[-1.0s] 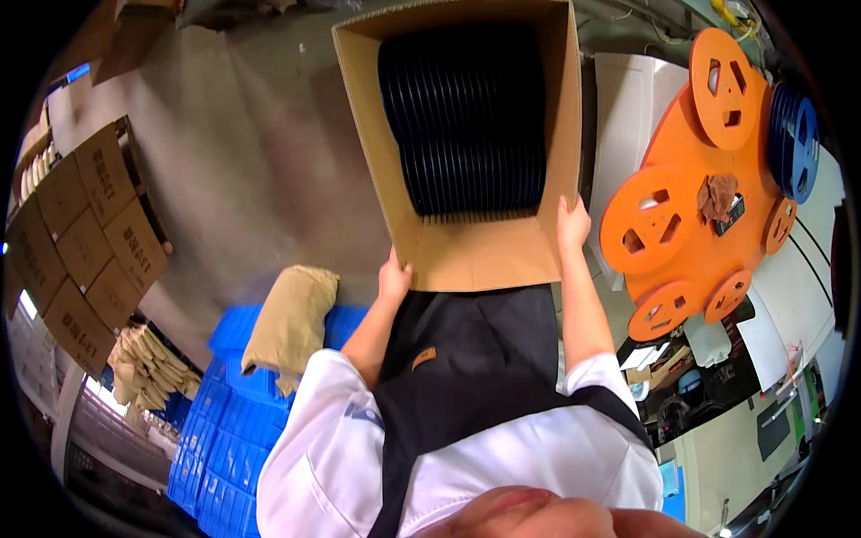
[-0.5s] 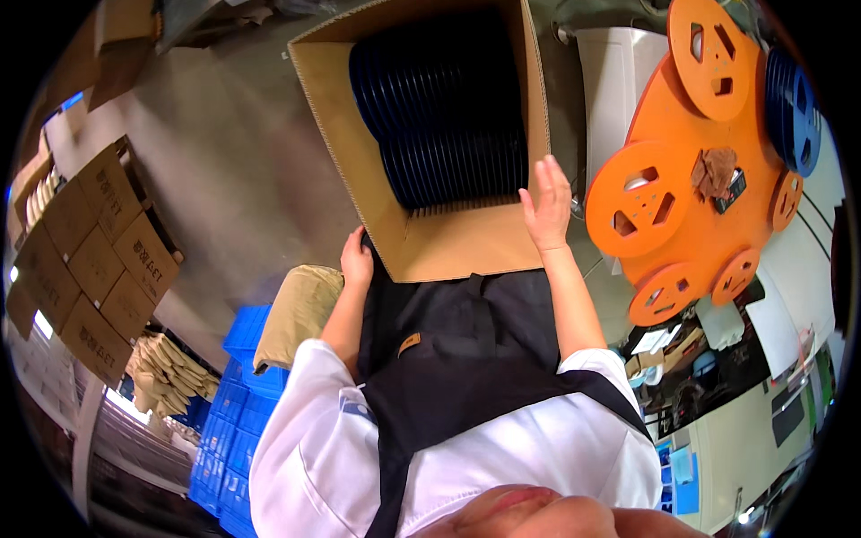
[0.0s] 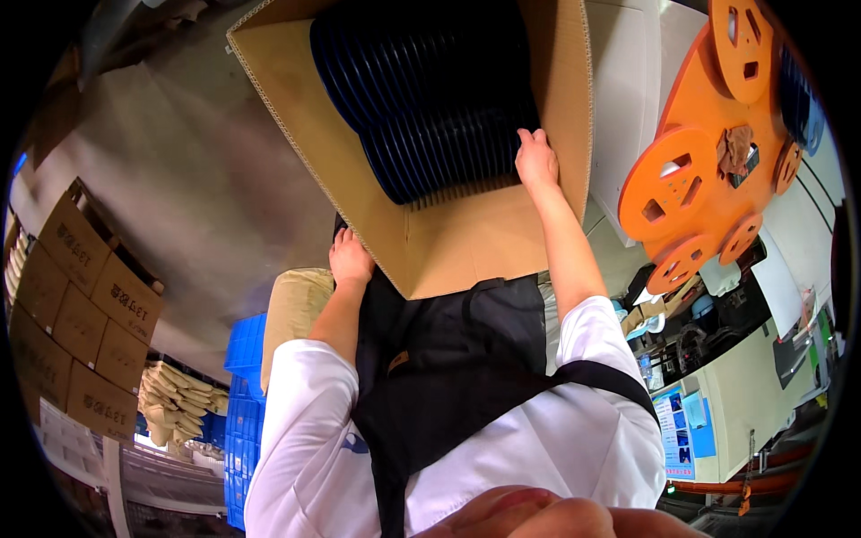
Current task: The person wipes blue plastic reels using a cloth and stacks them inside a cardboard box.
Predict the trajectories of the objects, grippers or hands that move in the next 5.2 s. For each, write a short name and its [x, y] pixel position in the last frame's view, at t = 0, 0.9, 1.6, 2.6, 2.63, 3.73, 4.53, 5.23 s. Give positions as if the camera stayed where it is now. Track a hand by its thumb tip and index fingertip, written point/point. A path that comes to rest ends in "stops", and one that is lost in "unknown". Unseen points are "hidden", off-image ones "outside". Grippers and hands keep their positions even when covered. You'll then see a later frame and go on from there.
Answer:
left hand: [370, 241]/[359, 228] [384, 244]/[373, 233] [382, 243]/[372, 234] [382, 246]/[376, 238] [382, 246]/[376, 238] [385, 245]/[375, 234] [382, 248]/[376, 237] [374, 243]/[368, 233]
right hand: [524, 147]/[522, 133] [504, 142]/[500, 138] [483, 155]/[483, 149] [457, 161]/[454, 154] [456, 161]/[452, 154] [426, 170]/[424, 161] [408, 168]/[407, 160] [433, 228]/[433, 197]

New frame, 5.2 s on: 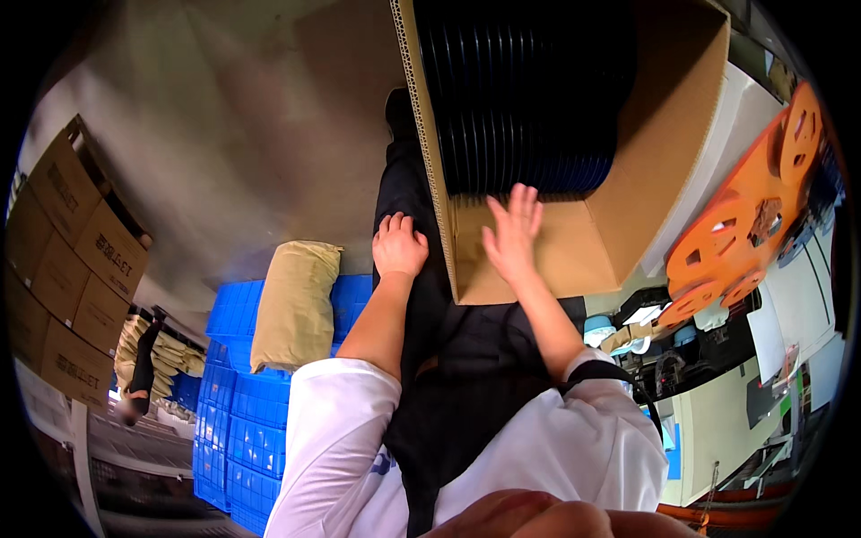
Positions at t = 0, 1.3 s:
cardboard box of blue reels: [552, 134] [536, 109]
left hand: [415, 233]/[408, 220] [398, 73]/[406, 42]
right hand: [487, 230]/[495, 198] [509, 136]/[547, 140]

